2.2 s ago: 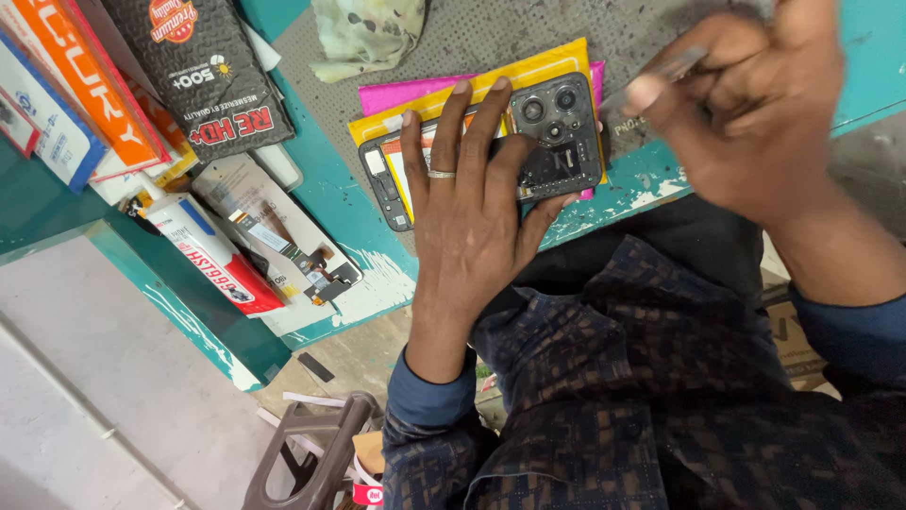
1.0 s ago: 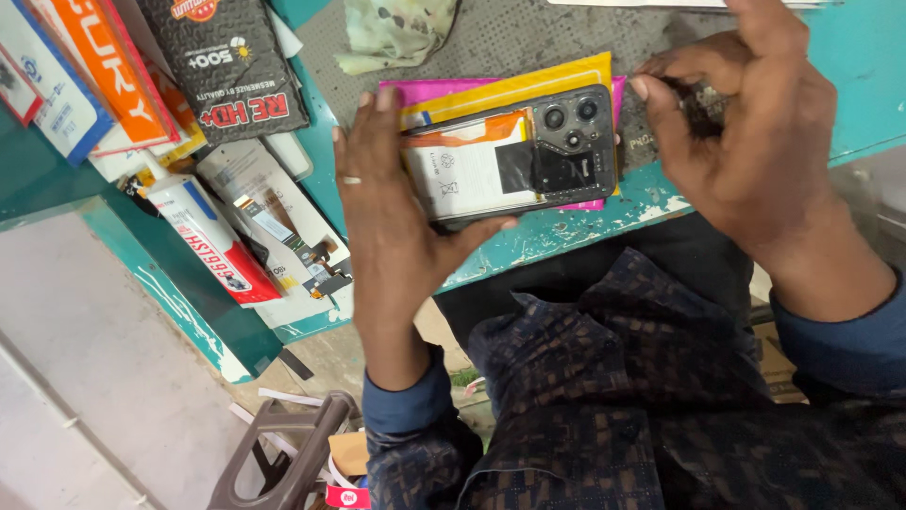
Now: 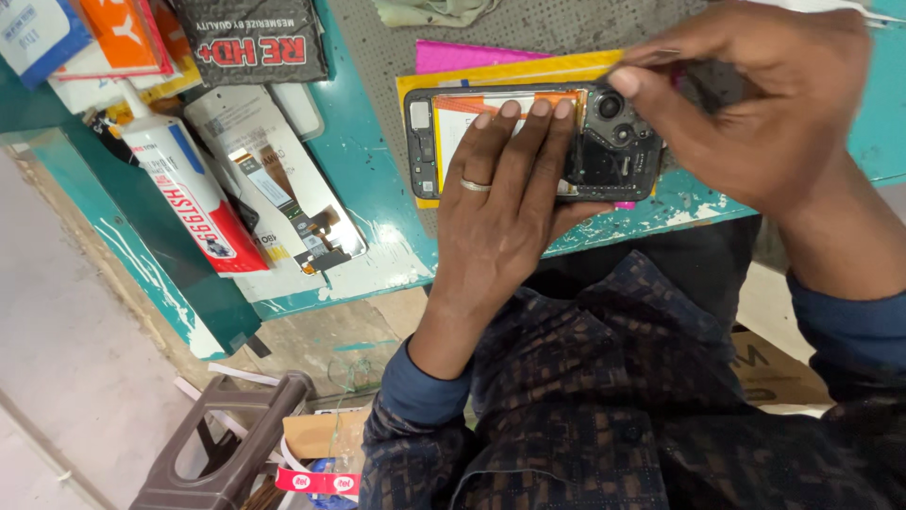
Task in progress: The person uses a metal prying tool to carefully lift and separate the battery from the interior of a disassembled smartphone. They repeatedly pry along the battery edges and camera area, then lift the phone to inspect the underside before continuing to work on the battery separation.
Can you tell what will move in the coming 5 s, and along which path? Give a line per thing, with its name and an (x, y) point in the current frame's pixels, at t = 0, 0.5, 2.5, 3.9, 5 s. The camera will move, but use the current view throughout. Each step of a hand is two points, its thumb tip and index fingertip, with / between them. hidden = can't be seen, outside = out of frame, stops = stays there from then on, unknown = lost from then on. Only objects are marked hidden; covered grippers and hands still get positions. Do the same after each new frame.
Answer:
small metal prying blade: (646, 58) (601, 65) hidden hidden hidden
left hand: (608, 203)/(558, 110) (612, 204)/(558, 108) (566, 81)/(558, 71) (542, 94)/(526, 82) (572, 212)/(528, 101)
right hand: (639, 79)/(646, 61) (608, 84)/(619, 72) (702, 35)/(718, 57) (713, 44)/(709, 59) (621, 64)/(590, 42)

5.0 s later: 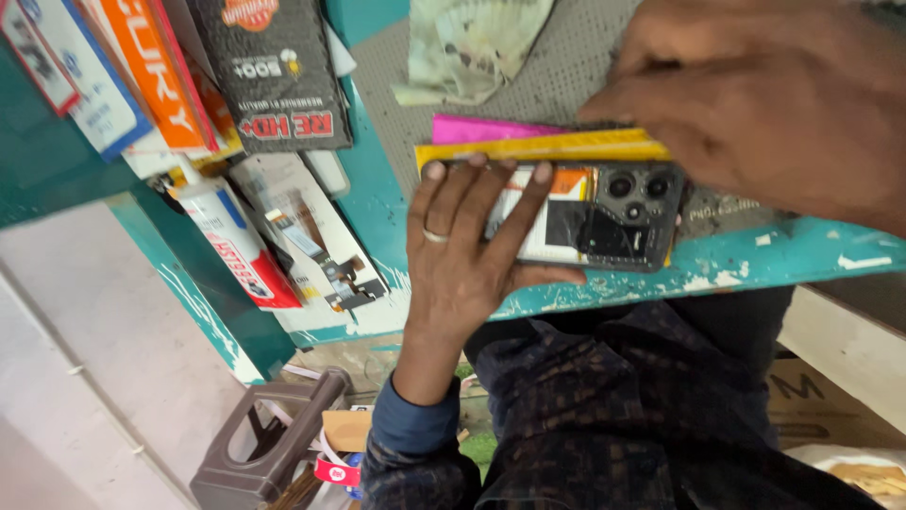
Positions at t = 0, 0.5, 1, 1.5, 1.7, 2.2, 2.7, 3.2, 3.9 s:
opened smartphone with exposed battery: (552, 213) (551, 224) (550, 227) (548, 230) (547, 231) (548, 233) (547, 235) (557, 217) (561, 239)
small metal prying blade: hidden (549, 166) (546, 177) (551, 174) (549, 176) (568, 183) (552, 181) hidden hidden
left hand: (586, 272)/(540, 173) (578, 281)/(543, 193) (578, 281)/(541, 195) (577, 285)/(539, 197) (577, 285)/(539, 197) (576, 286)/(538, 198) (574, 286)/(535, 200) (589, 298)/(541, 179) (552, 191)/(547, 188)
right hand: (636, 136)/(605, 113) (620, 178)/(569, 148) (626, 191)/(549, 151) (633, 197)/(546, 154) (632, 200)/(547, 157) (630, 199)/(558, 167) (629, 195)/(560, 165) (636, 128)/(587, 123) (708, 149)/(733, 85)

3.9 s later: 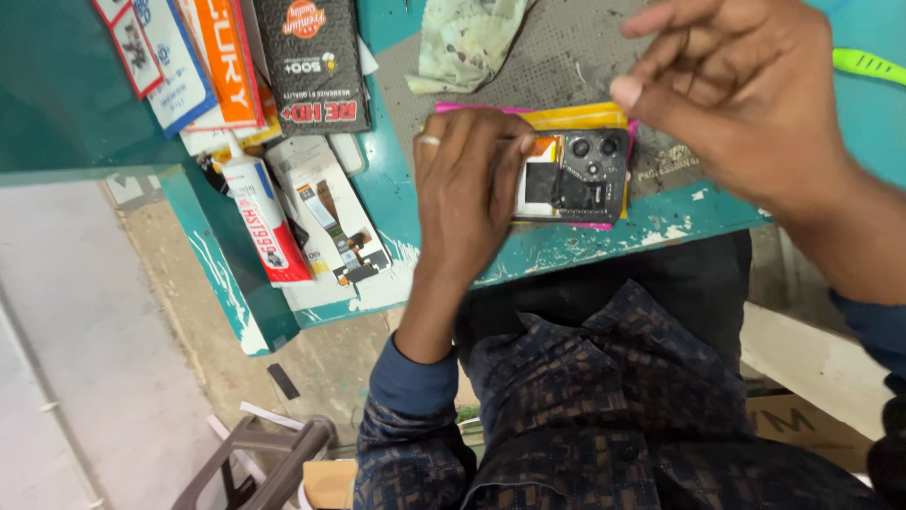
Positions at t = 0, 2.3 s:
left hand: (527, 137)/(522, 133) (589, 225)/(525, 152)
right hand: (634, 98)/(644, 50) (571, 77)/(544, 44)

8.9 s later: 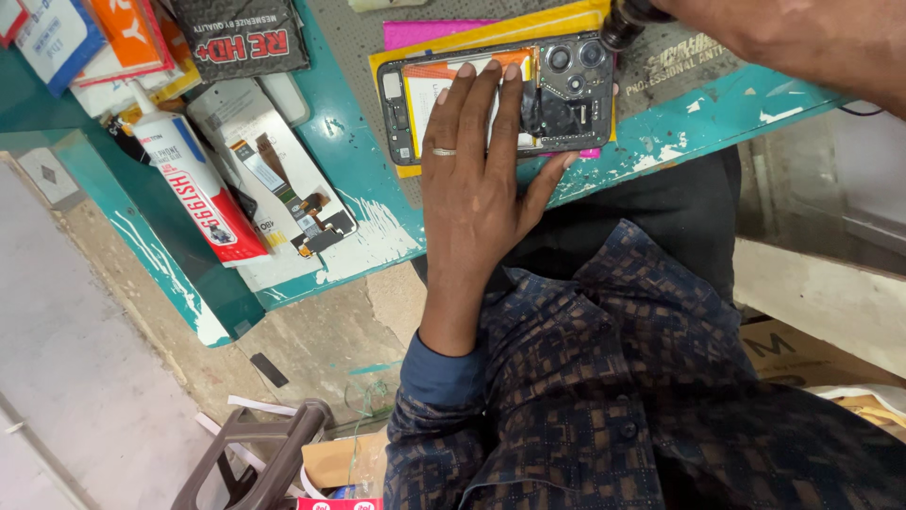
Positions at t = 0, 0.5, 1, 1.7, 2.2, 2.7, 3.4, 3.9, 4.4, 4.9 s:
green and black toothbrush: hidden outside outside (544, 15) (392, 27) (475, 47) (480, 43) (600, 29) (610, 30) (435, 49)
left hand: (571, 150)/(508, 69) (566, 154)/(509, 75) (567, 153)/(507, 75) (569, 153)/(503, 73) (577, 156)/(524, 78) (575, 158)/(519, 82) stops

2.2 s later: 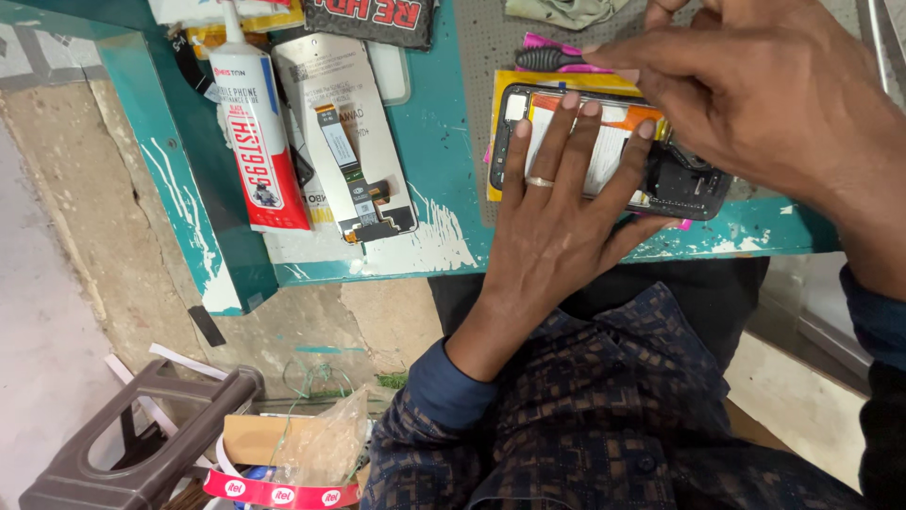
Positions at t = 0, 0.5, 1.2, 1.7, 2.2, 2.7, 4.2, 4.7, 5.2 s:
green and black toothbrush: (595, 58) (626, 93) (634, 92) (730, 111) (741, 116) (606, 87) (751, 115) outside hidden
right hand: (635, 86)/(604, 62) (686, 113)/(659, 90) (694, 115)/(663, 86) (802, 142)/(770, 126) (819, 154)/(783, 135) (668, 110)/(636, 85) (773, 133)/(750, 117) outside (877, 114)/outside

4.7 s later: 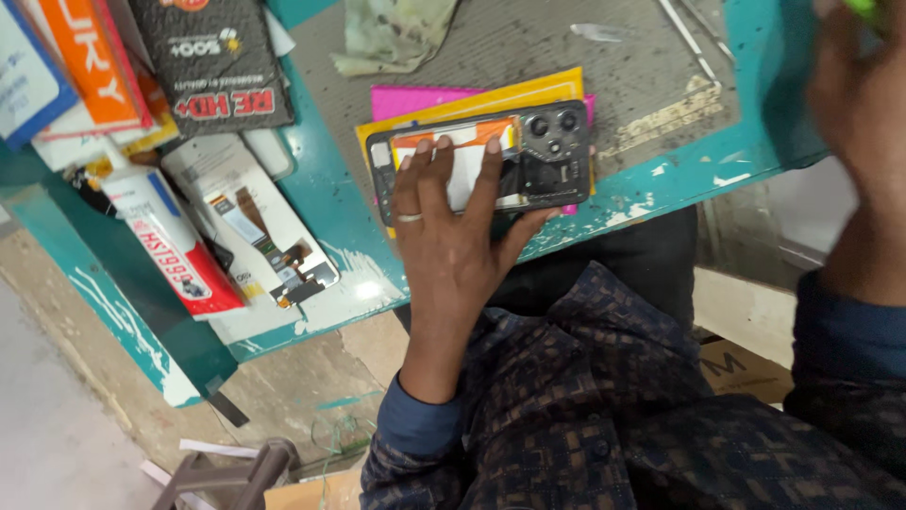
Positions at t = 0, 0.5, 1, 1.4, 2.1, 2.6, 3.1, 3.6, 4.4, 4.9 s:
long metal tweezers: (688, 38) (688, 38) (580, 74) (511, 96) (480, 105) (498, 92) (502, 88) (506, 85) (503, 87) (515, 106)
right hand: (817, 53)/(823, 29) (701, 67)/(715, 31) unknown

